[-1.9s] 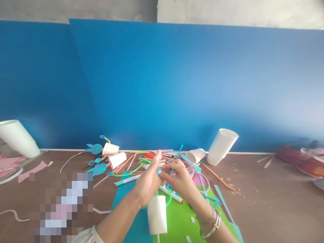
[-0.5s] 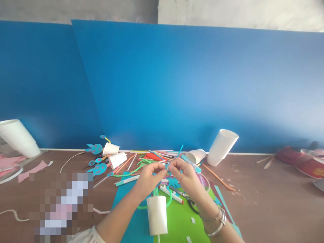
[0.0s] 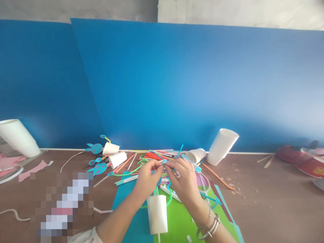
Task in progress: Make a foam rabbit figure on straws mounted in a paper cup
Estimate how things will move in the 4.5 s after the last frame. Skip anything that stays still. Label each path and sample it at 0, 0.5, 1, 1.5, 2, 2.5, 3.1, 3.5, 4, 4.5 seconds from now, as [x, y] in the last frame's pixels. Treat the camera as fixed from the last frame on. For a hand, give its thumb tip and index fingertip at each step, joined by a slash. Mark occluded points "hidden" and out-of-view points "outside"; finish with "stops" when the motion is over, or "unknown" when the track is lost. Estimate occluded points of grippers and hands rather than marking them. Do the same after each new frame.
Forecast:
paper cup with straws and blue rabbit head: [157, 214] [157, 214] [157, 214] [157, 214] [157, 214] [157, 214] [158, 211] [158, 206] [155, 176] [157, 178]
small blue foam paw: [164, 163] [165, 164] [166, 165] [163, 164] [167, 165] [167, 164] [174, 174] [173, 172] [183, 155] [174, 158]
left hand: [163, 166]/[163, 171] [162, 168]/[164, 172] [164, 169]/[166, 173] [162, 166]/[161, 170] [164, 165]/[164, 168] [167, 166]/[166, 170] [162, 221]/[149, 231] [157, 208]/[151, 209] [161, 179]/[154, 173] [162, 182]/[155, 175]
right hand: [168, 166]/[164, 167] [168, 166]/[164, 169] [169, 166]/[166, 169] [176, 167]/[173, 165] [169, 167]/[171, 171] [170, 161]/[171, 167] [177, 177]/[175, 176] [177, 174]/[174, 170] [184, 153]/[185, 155] [175, 156]/[173, 154]

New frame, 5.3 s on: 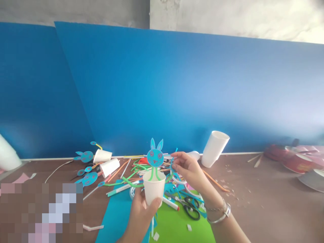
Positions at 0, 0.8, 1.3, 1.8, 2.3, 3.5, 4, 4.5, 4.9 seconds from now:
paper cup with straws and blue rabbit head: [154, 188] [152, 187] [152, 188] [163, 207] [162, 203] [157, 179] [158, 179] [158, 180] [163, 183]
small blue foam paw: [172, 162] [171, 163] [169, 164] hidden hidden [175, 161] [176, 156] [172, 157] [173, 163]
left hand: [159, 194]/[151, 188] [158, 192]/[149, 184] [162, 196]/[157, 190] [159, 213]/[172, 208] [162, 213]/[170, 201] [163, 182]/[158, 173] [165, 184]/[160, 177] [164, 182]/[161, 171] [142, 202]/[143, 203]
right hand: [171, 164]/[170, 157] [167, 165]/[172, 171] [171, 159]/[169, 150] [168, 178]/[167, 179] [171, 168]/[164, 167] [167, 168]/[166, 168] [173, 158]/[173, 150] [163, 172]/[162, 161] [164, 179]/[168, 170]

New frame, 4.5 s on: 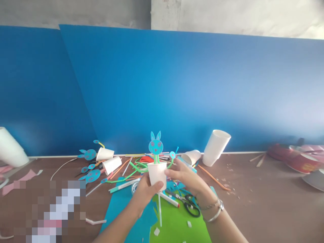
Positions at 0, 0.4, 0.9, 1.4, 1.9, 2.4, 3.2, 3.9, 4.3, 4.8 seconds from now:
paper cup with straws and blue rabbit head: [157, 175] [163, 180] [160, 183] stops
small blue foam paw: [172, 155] [172, 161] [164, 162] stops
thin white double-sided tape roll: hidden hidden hidden hidden [168, 160] [167, 161] [167, 162] [177, 163] [184, 178] [184, 178]
left hand: [165, 180]/[162, 170] [143, 199]/[145, 200] [147, 202]/[148, 200] [146, 198]/[149, 199] [164, 170]/[167, 158] [162, 169]/[163, 169] [160, 173]/[161, 177] [144, 153]/[144, 157] [149, 158]/[148, 162] [150, 158]/[149, 162]
right hand: [163, 170]/[163, 160] [165, 177]/[169, 169] [174, 177]/[177, 184] [180, 176]/[181, 179] [168, 166]/[172, 174] [169, 168]/[173, 179] [168, 173]/[168, 183] [176, 166]/[174, 174] [156, 188]/[156, 195] [150, 204]/[151, 208]

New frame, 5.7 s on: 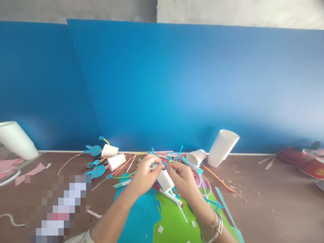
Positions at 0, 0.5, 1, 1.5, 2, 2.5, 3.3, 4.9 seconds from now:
left hand: [162, 164]/[162, 169] [165, 166]/[167, 170] [164, 164]/[163, 170] [168, 164]/[162, 173] [168, 167]/[164, 172] [165, 166]/[163, 174] [164, 169]/[165, 175] [167, 164]/[164, 168]
right hand: [166, 166]/[161, 171] [170, 168]/[167, 173] [166, 168]/[166, 176] [168, 167]/[169, 172] [170, 163]/[171, 169] [169, 165]/[164, 166] [170, 167]/[166, 171] [169, 167]/[172, 172]

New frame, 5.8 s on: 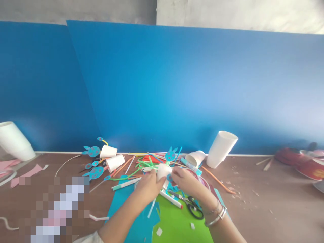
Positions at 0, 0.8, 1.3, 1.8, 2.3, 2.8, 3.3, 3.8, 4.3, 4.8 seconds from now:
paper cup with straws and blue rabbit head: [163, 173] [168, 175] [172, 181] [173, 182] [174, 185] [175, 186] [176, 187] [165, 165] [155, 159] [154, 158]
small blue foam paw: hidden [187, 185] [186, 195] [188, 197] [189, 199] [190, 201] [193, 203] [176, 165] [165, 139] [162, 138]
small blue foam paw: hidden [186, 161] [184, 159] [182, 159] [181, 159] [182, 158] [182, 159] [156, 140] [136, 141] [137, 139]
left hand: [165, 177]/[160, 181] [165, 184]/[163, 155] [167, 191]/[173, 161] [168, 193]/[173, 161] [169, 195]/[175, 164] [170, 197]/[176, 165] [171, 197]/[176, 164] [166, 172]/[157, 151] [161, 161]/[156, 154] [163, 162]/[158, 156]

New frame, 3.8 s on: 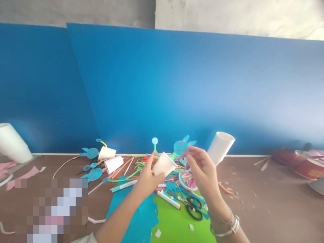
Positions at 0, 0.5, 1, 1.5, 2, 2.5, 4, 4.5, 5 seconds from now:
paper cup with straws and blue rabbit head: [164, 166] [154, 160] [153, 159] [159, 161] [165, 163] [162, 168] [165, 164] [167, 165] [167, 171]
small blue foam paw: [175, 166] [164, 140] [161, 139] [173, 144] [182, 147] [179, 152] [178, 147] [184, 146] [188, 146]
small blue foam paw: [155, 141] [135, 142] [136, 141] [134, 150] [140, 150] [138, 157] [142, 152] [141, 153] [138, 149]
left hand: [165, 173]/[156, 152] [160, 163]/[155, 156] [162, 164]/[157, 157] [165, 166]/[161, 157] [155, 156]/[155, 157] [155, 161]/[157, 154] [157, 161]/[159, 151] [155, 162]/[155, 157] [150, 163]/[150, 161]
right hand: [186, 155]/[185, 151] [156, 187]/[159, 197] [155, 188]/[158, 197] [160, 176]/[159, 158] [161, 170]/[163, 156] [157, 178]/[159, 164] [175, 158]/[166, 153] [178, 156]/[173, 155] [178, 161]/[171, 157]

